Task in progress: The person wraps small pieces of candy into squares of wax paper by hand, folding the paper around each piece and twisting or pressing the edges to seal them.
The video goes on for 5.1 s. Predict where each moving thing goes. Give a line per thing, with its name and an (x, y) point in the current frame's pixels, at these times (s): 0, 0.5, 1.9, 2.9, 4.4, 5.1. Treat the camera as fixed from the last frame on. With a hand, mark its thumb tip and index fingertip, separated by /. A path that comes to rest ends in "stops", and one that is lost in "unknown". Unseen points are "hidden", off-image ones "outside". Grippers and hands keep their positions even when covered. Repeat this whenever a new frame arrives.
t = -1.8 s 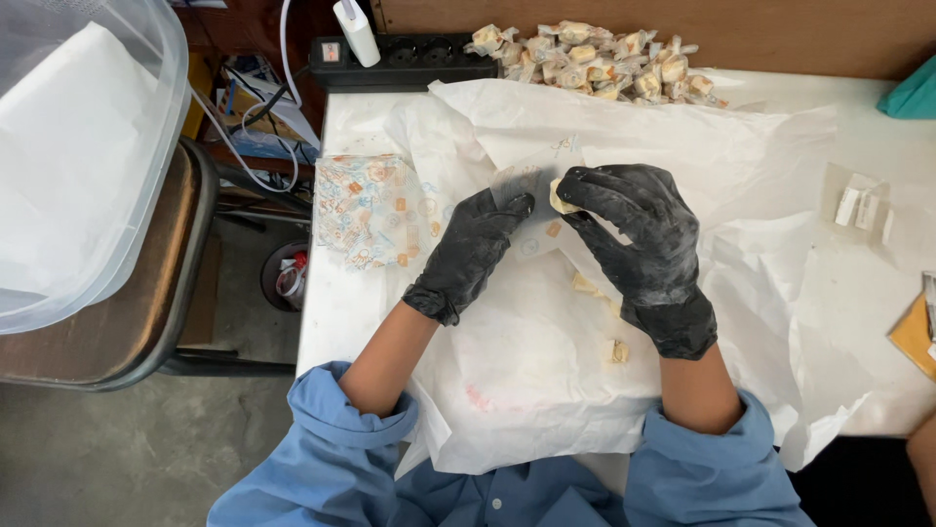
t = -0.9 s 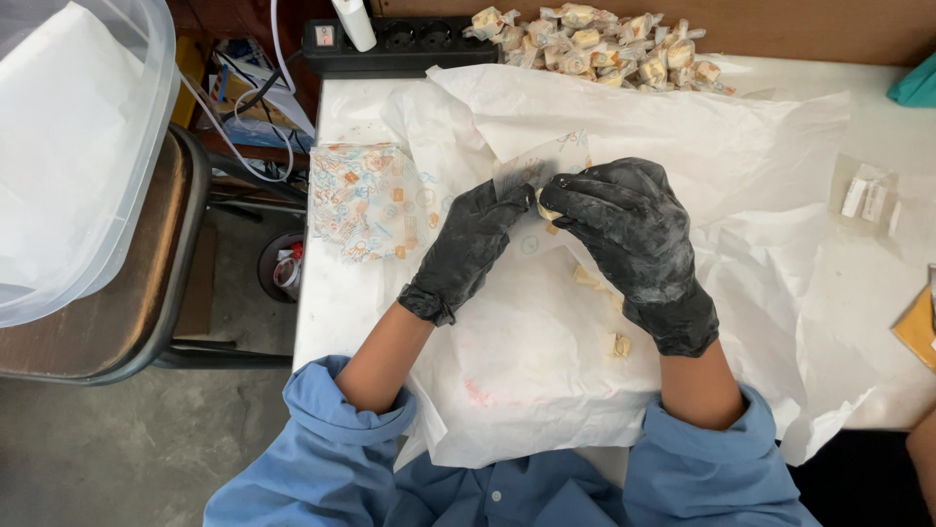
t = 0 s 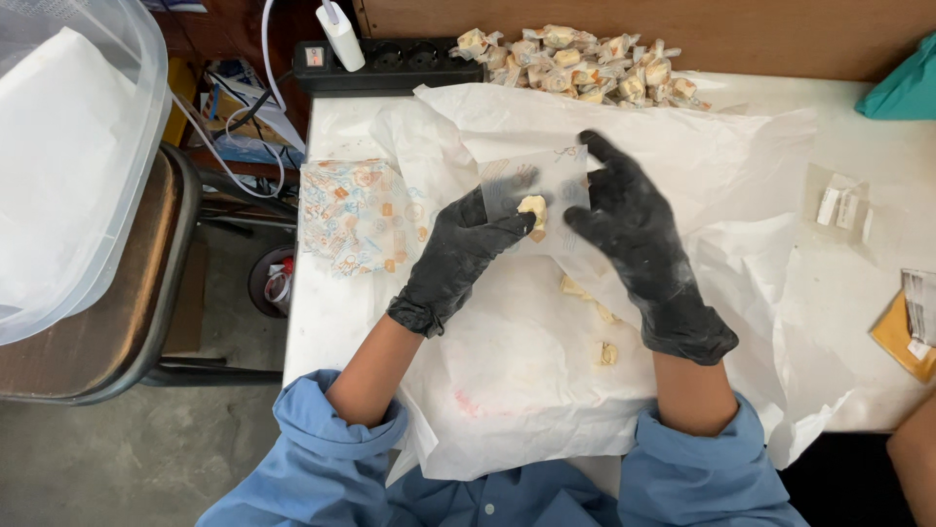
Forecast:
cream candy piece: (532, 209) (543, 226) (548, 213) hidden (537, 218) (536, 214)
printed wax paper square: (535, 198) (547, 223) (547, 226) (547, 237) (552, 205) (541, 198)
left hand: (550, 217)/(536, 188) (549, 231)/(540, 205) (550, 228)/(545, 198) (543, 234)/(540, 212) (544, 237)/(535, 201) (548, 225)/(540, 195)
right hand: (552, 214)/(581, 140) (556, 227)/(559, 199) (546, 233)/(567, 191) (552, 240)/(561, 213) (542, 234)/(562, 208) (550, 232)/(563, 204)

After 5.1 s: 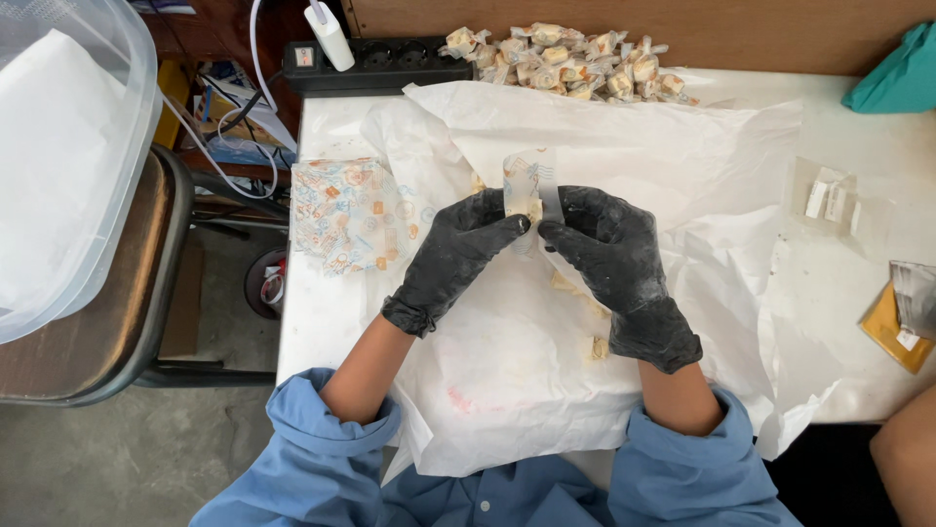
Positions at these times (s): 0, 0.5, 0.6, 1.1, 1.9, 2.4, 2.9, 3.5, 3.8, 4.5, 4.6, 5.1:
printed wax paper square: (531, 193) (525, 198) (525, 201) (528, 195) (526, 197) (525, 194) (542, 192) (527, 204) (511, 201) (514, 217) (517, 219) (517, 225)
left hand: (538, 220)/(530, 190) (537, 228)/(533, 200) (530, 226)/(526, 201) (531, 221)/(522, 197) (535, 220)/(523, 202) (534, 217)/(524, 204) (528, 215)/(528, 189) (539, 231)/(530, 196) (528, 223)/(517, 192) (539, 234)/(523, 191) stops
right hand: (540, 226)/(553, 199) (546, 222)/(558, 204) (540, 225)/(551, 207) (541, 223)/(556, 210) (532, 230)/(541, 216) (536, 234)/(541, 219) (560, 205)/(577, 189) (554, 213)/(557, 198) (525, 236)/(540, 199) (540, 234)/(556, 211) stops

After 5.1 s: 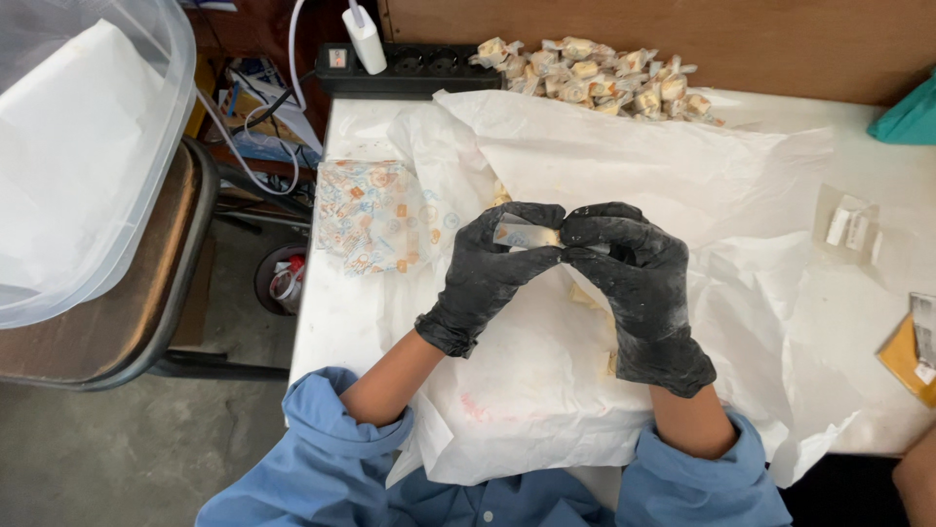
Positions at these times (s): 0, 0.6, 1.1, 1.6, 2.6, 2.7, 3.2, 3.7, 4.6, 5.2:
printed wax paper square: (540, 236) (551, 238) (543, 237) (540, 242) (548, 251) (548, 250) (545, 242) (539, 235) (553, 234) (561, 243)

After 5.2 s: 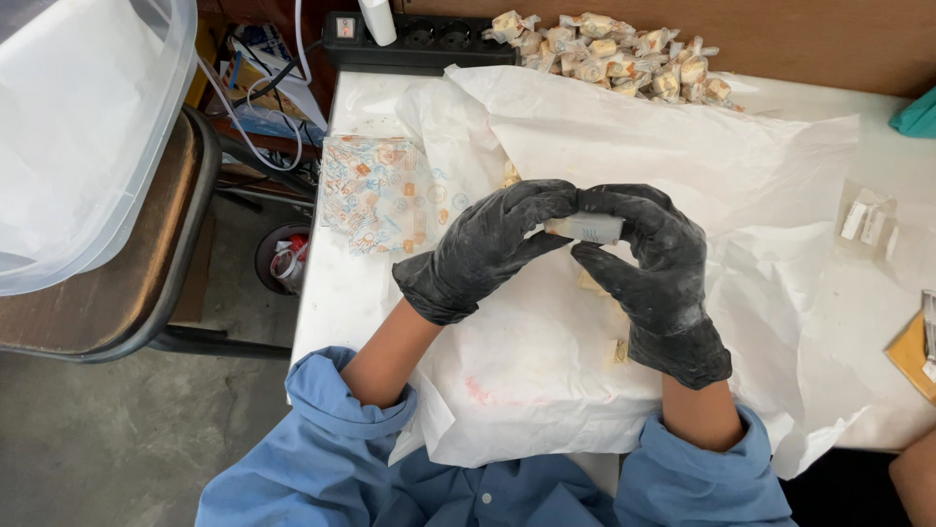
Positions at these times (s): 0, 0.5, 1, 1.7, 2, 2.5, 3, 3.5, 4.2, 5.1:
cream candy piece: (556, 227) (556, 219) (559, 231) (536, 212) (542, 215) (553, 224) (541, 219) (542, 221) (554, 229) (561, 221)
printed wax paper square: (576, 227) (565, 220) (557, 231) (549, 216) (541, 215) (551, 224) (540, 219) (540, 221) (551, 229) (560, 221)
left hand: (575, 225)/(571, 195) (574, 233)/(572, 196) (573, 243)/(574, 215) (565, 218)/(555, 198) (563, 223)/(559, 198) (575, 243)/(570, 206) (566, 231)/(564, 199) (564, 238)/(561, 201) (571, 237)/(567, 206) (571, 234)/(568, 193)
right hand: (567, 247)/(597, 202) (576, 242)/(606, 203) (583, 237)/(599, 217) (598, 225)/(628, 187) (559, 244)/(576, 213) (576, 238)/(592, 215) (561, 241)/(566, 222) (580, 247)/(579, 225) (579, 237)/(590, 212) (574, 226)/(597, 201)

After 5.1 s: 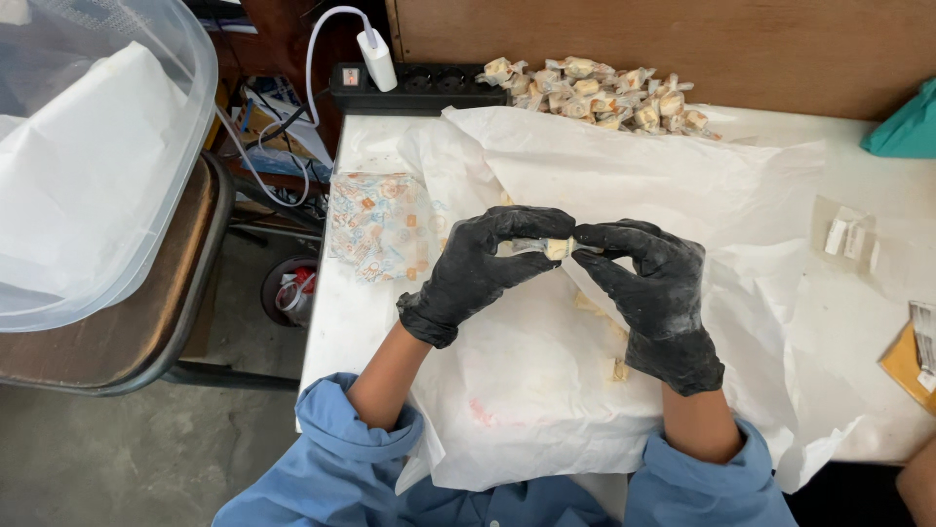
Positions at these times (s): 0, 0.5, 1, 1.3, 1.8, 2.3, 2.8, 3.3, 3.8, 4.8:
cream candy piece: (557, 249) (566, 239) (560, 238) (566, 243) (559, 234) (586, 128) hidden hidden hidden hidden
printed wax paper square: (556, 249) (566, 239) (560, 238) (566, 243) (559, 234) (586, 128) hidden hidden hidden hidden
printed wax paper square: (399, 227) (399, 227) (399, 227) (399, 227) (399, 227) (399, 227) (399, 227) (402, 238) (535, 250) (553, 249)
left hand: (567, 260)/(562, 223) (557, 249)/(552, 218) (548, 249)/(546, 232) (549, 251)/(547, 230) (544, 238)/(542, 221) (453, 195)/(477, 190) (339, 199)/(373, 182) (363, 210)/(393, 197) (517, 258)/(519, 230) (543, 255)/(544, 238)
right hand: (570, 253)/(590, 230) (584, 253)/(602, 223) (585, 248)/(591, 229) (585, 254)/(597, 225) (577, 240)/(582, 213) (632, 157)/(594, 134) (427, 291)/(419, 235) (424, 281)/(431, 270) (562, 235)/(571, 225) (608, 377)/(605, 333)

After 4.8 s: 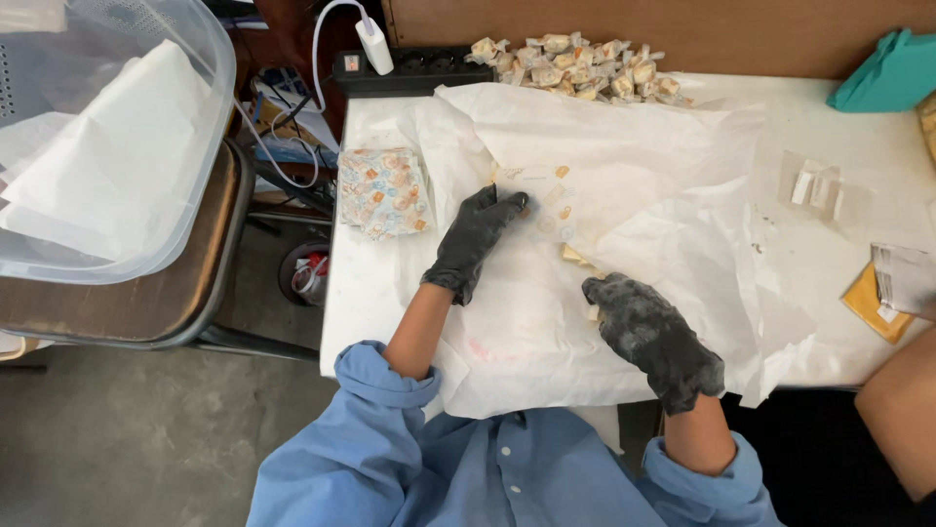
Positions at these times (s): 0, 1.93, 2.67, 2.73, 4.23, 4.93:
printed wax paper square: (538, 203) (517, 173) (535, 174) (535, 175) (518, 171) (538, 173)
cream candy piece: (594, 312) (585, 159) (540, 177) (541, 177) (526, 177) (536, 176)
left hand: (527, 205)/(529, 192) (491, 181)/(498, 161) (522, 172)/(527, 148) (521, 175)/(528, 151) (540, 180)/(524, 150) (532, 174)/(521, 142)
right hand: (598, 325)/(594, 286) (576, 175)/(598, 150) (547, 180)/(554, 153) (546, 183)/(553, 155) (531, 190)/(540, 149) (547, 180)/(558, 153)

